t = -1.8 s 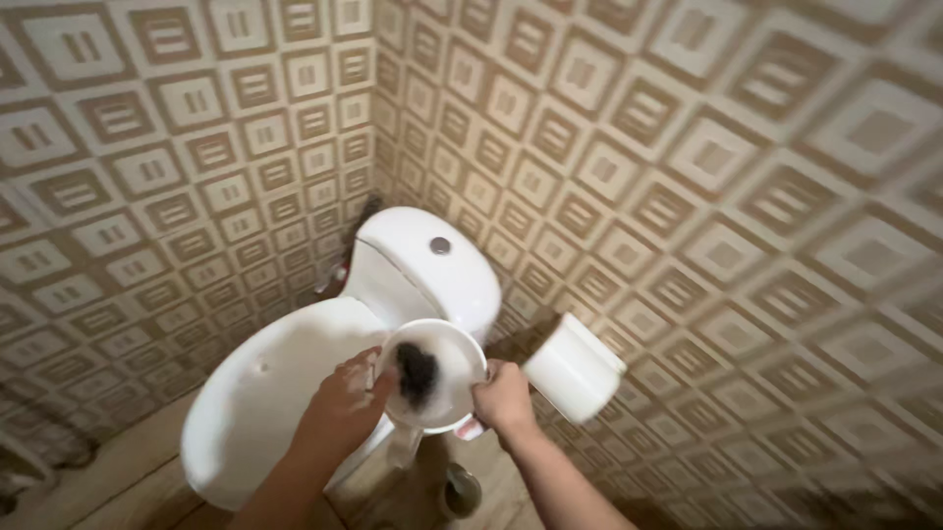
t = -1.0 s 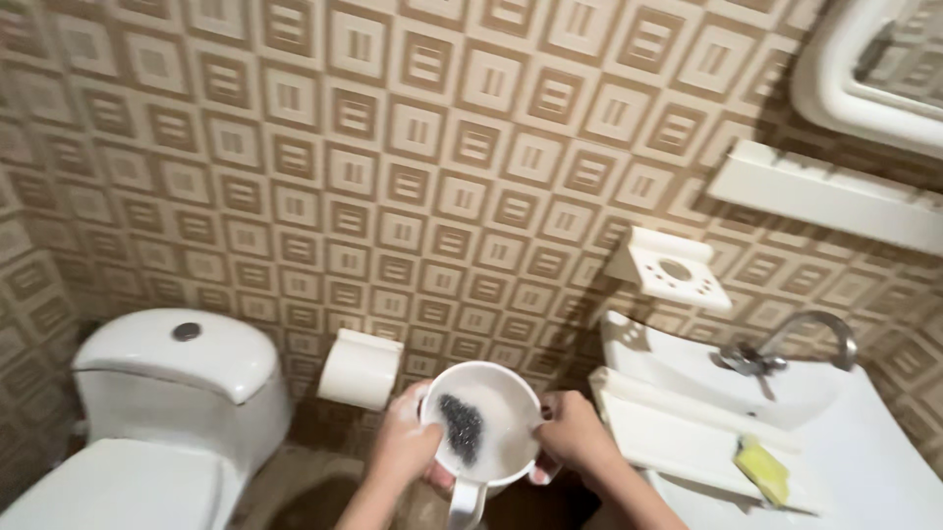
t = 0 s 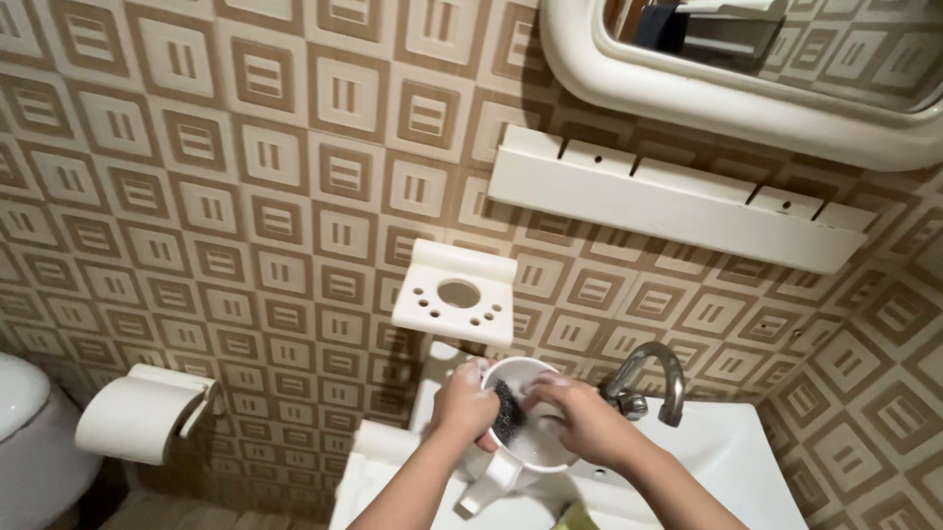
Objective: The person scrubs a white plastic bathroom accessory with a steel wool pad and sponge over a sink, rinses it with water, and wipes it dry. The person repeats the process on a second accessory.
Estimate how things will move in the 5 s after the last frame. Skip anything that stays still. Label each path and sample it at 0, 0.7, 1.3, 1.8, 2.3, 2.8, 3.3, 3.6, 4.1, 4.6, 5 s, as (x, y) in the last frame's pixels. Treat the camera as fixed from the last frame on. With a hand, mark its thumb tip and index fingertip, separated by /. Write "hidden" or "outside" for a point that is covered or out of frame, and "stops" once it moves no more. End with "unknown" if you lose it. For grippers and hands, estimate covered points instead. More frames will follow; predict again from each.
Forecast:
white plastic mug: (528, 420) (574, 372) (619, 348) (627, 343) stops
steel wool pad: (505, 411) (586, 362) (619, 317) (662, 292) (678, 346) (580, 462) (586, 472) (586, 472) (535, 463) (640, 486) (530, 462)
yellow-green sponge: (576, 520) (576, 520) (576, 520) (576, 520) (576, 520) (576, 520) (700, 500) outside (763, 519) stops
long white plastic shelf: (479, 493) (479, 493) (479, 493) (479, 493) (479, 493) (479, 493) (479, 493) (479, 493) (603, 459) (623, 450) (628, 448)
left hand: (485, 395)/(499, 370) (544, 343)/(548, 325) (599, 337)/(584, 308) (604, 335)/(586, 299) (571, 349)/(552, 333) (515, 426)/(525, 408) (504, 437)/(518, 412) (481, 437)/(470, 389) (479, 443)/(457, 394) stops
right hand: (547, 429)/(530, 411) (590, 377)/(572, 376) (620, 340)/(608, 308) (650, 307)/(640, 278) (678, 353)/(676, 331) (591, 454)/(590, 440) outside/(679, 510) outside (513, 475)/(525, 452) (631, 495)/(633, 468) (528, 482)/(527, 447)

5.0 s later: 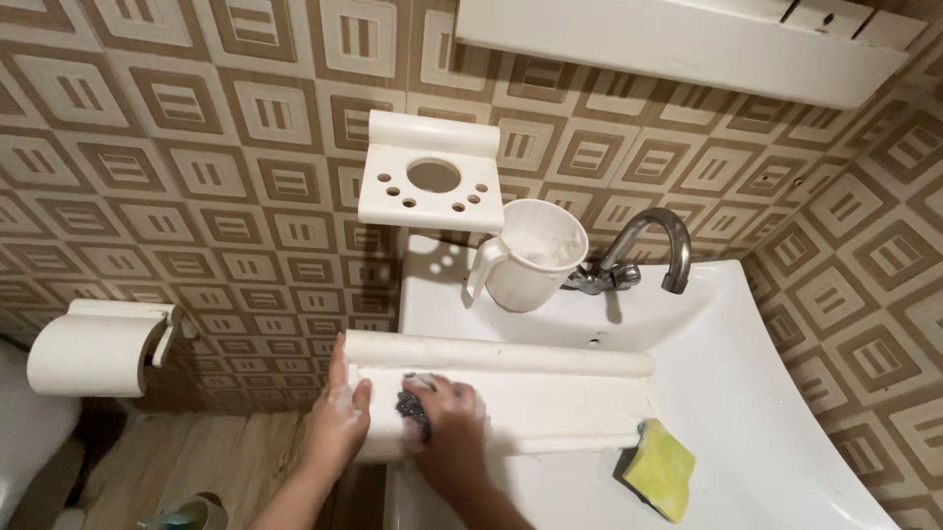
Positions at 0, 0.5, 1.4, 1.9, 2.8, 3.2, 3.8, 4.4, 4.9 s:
steel wool pad: (415, 405) (380, 350) (372, 345) (467, 353) (550, 357) (406, 373) (572, 399) (415, 433) (537, 436)
right hand: (416, 425)/(414, 388) (376, 370)/(382, 326) (363, 350)/(369, 322) (463, 348)/(464, 335) (551, 346)/(555, 338) (393, 383)/(410, 343) (570, 394)/(580, 375) (411, 453)/(420, 412) (553, 463)/(535, 415)

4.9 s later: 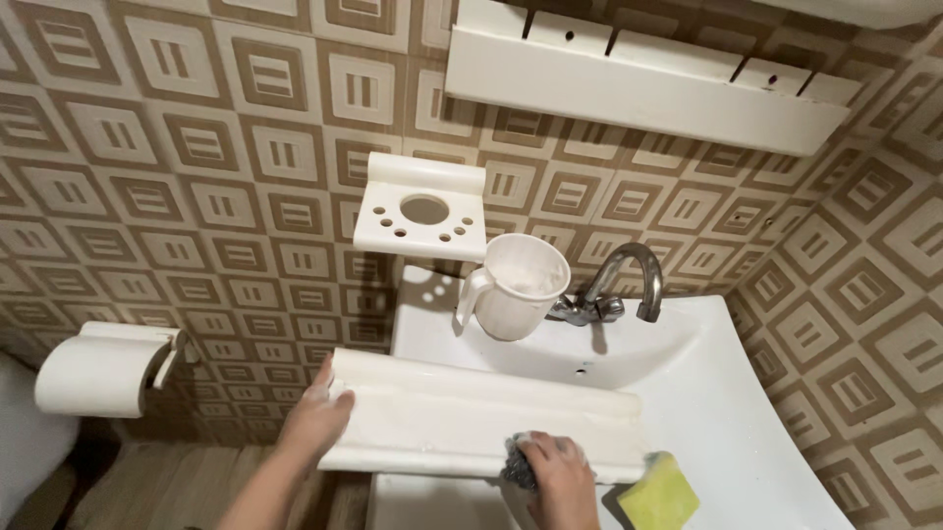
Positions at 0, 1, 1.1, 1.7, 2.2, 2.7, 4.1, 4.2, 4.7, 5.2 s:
steel wool pad: (520, 462) (417, 374) (352, 363) (543, 393) (385, 360) (557, 388) (582, 394) (557, 391) (680, 417) (571, 398)
long white plastic shelf: (486, 420) (519, 417) (519, 415) (507, 409) (515, 414) (510, 404) (521, 413) (513, 413) (506, 413) (504, 414)
left hand: (349, 395)/(325, 354) (367, 377)/(364, 372) (365, 375)/(366, 359) (378, 377)/(365, 370) (366, 376)/(368, 365) (382, 374)/(368, 367) (476, 426)/(472, 386) (493, 421)/(491, 392) (492, 405)/(485, 401) (489, 399)/(482, 397)
right hand: (536, 491)/(518, 442) (384, 390)/(398, 349) (330, 368)/(347, 334) (544, 372)/(547, 376) (379, 349)/(392, 345) (557, 372)/(564, 377) (558, 384)/(572, 386) (538, 380)/(549, 379) (670, 402)/(672, 406) (566, 384)/(566, 384)

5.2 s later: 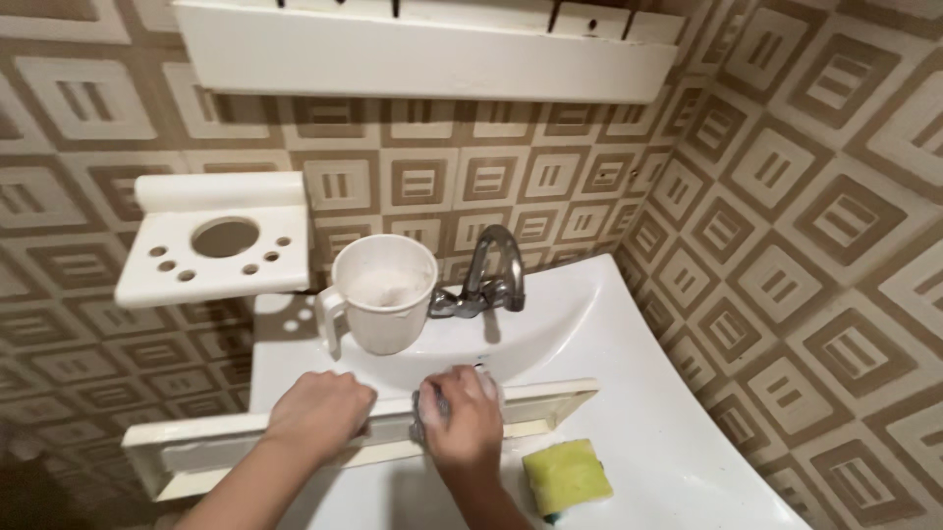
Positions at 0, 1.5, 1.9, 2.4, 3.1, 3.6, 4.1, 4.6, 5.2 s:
steel wool pad: (439, 402) (570, 378) (392, 407) (538, 425) (528, 455) (513, 437) (294, 453) (326, 408) (636, 200)
long white plastic shelf: (376, 434) (372, 430) (360, 432) (335, 455) (350, 450) (361, 449) (361, 445) (354, 424) (459, 292)
left hand: (356, 423)/(348, 422) (358, 423)/(349, 422) (354, 422)/(348, 421) (331, 487)/(333, 478) (359, 524)/(348, 442) (189, 449)/(153, 462) (184, 454)/(159, 456) (194, 407)/(183, 404) (429, 256)/(409, 187)
right hand: (430, 389)/(434, 387) (569, 365)/(575, 368) (405, 388)/(410, 395) (540, 406)/(551, 415) (509, 459)/(533, 443) (496, 432)/(530, 434) (280, 473)/(310, 435) (310, 411)/(327, 397) (649, 150)/(632, 138)

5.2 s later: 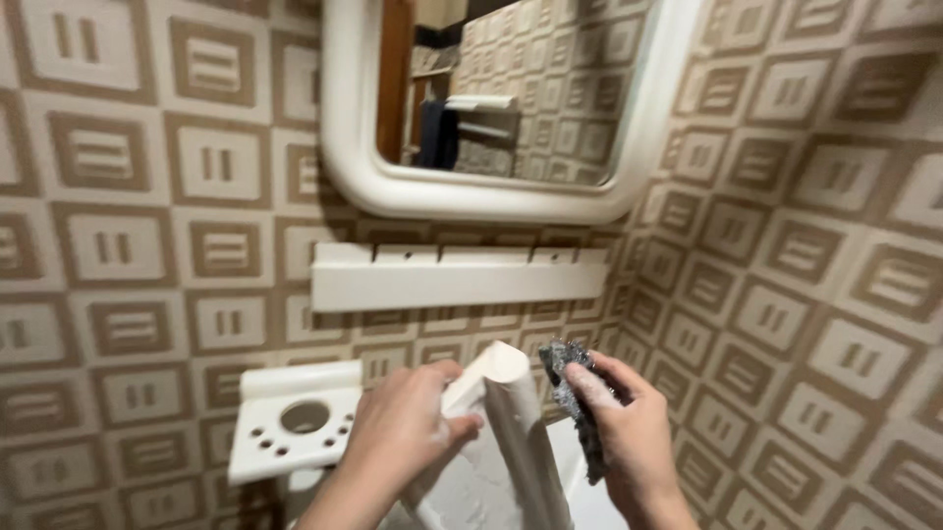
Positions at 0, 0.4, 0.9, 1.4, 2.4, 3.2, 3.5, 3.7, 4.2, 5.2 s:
steel wool pad: (575, 392) (668, 398) (647, 400) (640, 395) (653, 412) (626, 368) (540, 354) (519, 354) (575, 361) (548, 349)
long white plastic shelf: (494, 449) (566, 460) (550, 462) (543, 452) (546, 455) (545, 428) (555, 434) (548, 434) stops
left hand: (479, 429)/(461, 392) (590, 441)/(581, 387) (586, 434)/(571, 380) (576, 423)/(563, 385) (578, 432)/(566, 388) (537, 404)/(527, 380) (557, 422)/(553, 394) (546, 420)/(540, 392) (543, 398)/(536, 368) (551, 397)/(543, 383)
right hand: (575, 369)/(567, 359) (662, 374)/(645, 363) (617, 410)/(611, 389) (612, 404)/(603, 379) (617, 379)/(612, 382) (608, 378)/(619, 358) (530, 372)/(538, 342) (518, 369)/(523, 342) (570, 366)/(565, 355) (536, 364)/(543, 346)

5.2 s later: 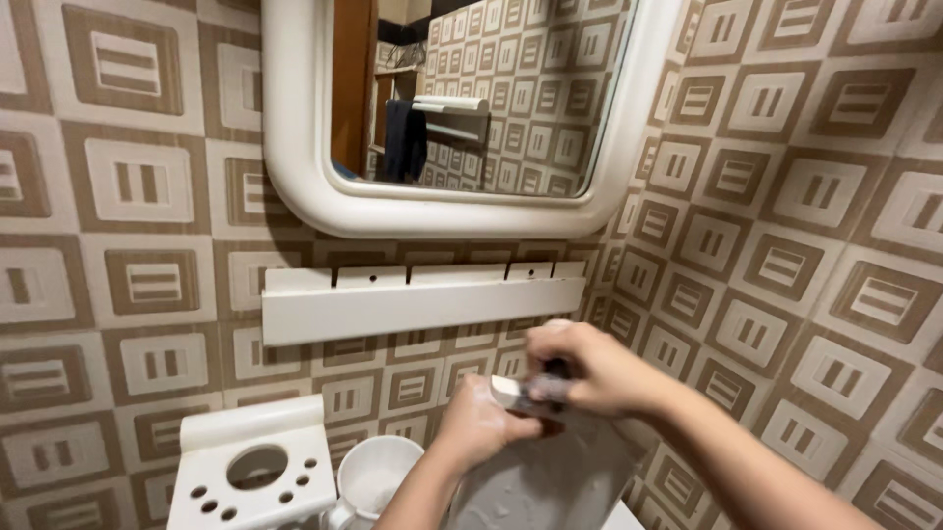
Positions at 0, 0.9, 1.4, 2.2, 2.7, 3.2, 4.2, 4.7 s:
steel wool pad: (548, 383) (510, 377) (585, 402) (586, 397) (535, 384) (647, 422) (627, 491) (580, 517)
long white plastic shelf: (542, 468) (549, 476) (551, 464) (549, 461) (548, 469) (555, 481) (530, 505) outside
left hand: (548, 433)/(539, 415) (558, 425)/(538, 398) (553, 436)/(546, 411) (557, 434)/(550, 410) (548, 433)/(532, 423) (569, 445)/(562, 420) (514, 418)/(468, 328) outside/(548, 456)
right hand: (534, 402)/(542, 380) (500, 381)/(509, 368) (584, 407)/(598, 385) (592, 404)/(593, 386) (528, 391)/(540, 373) (631, 416)/(642, 410) outside/(572, 461) outside/(550, 505)

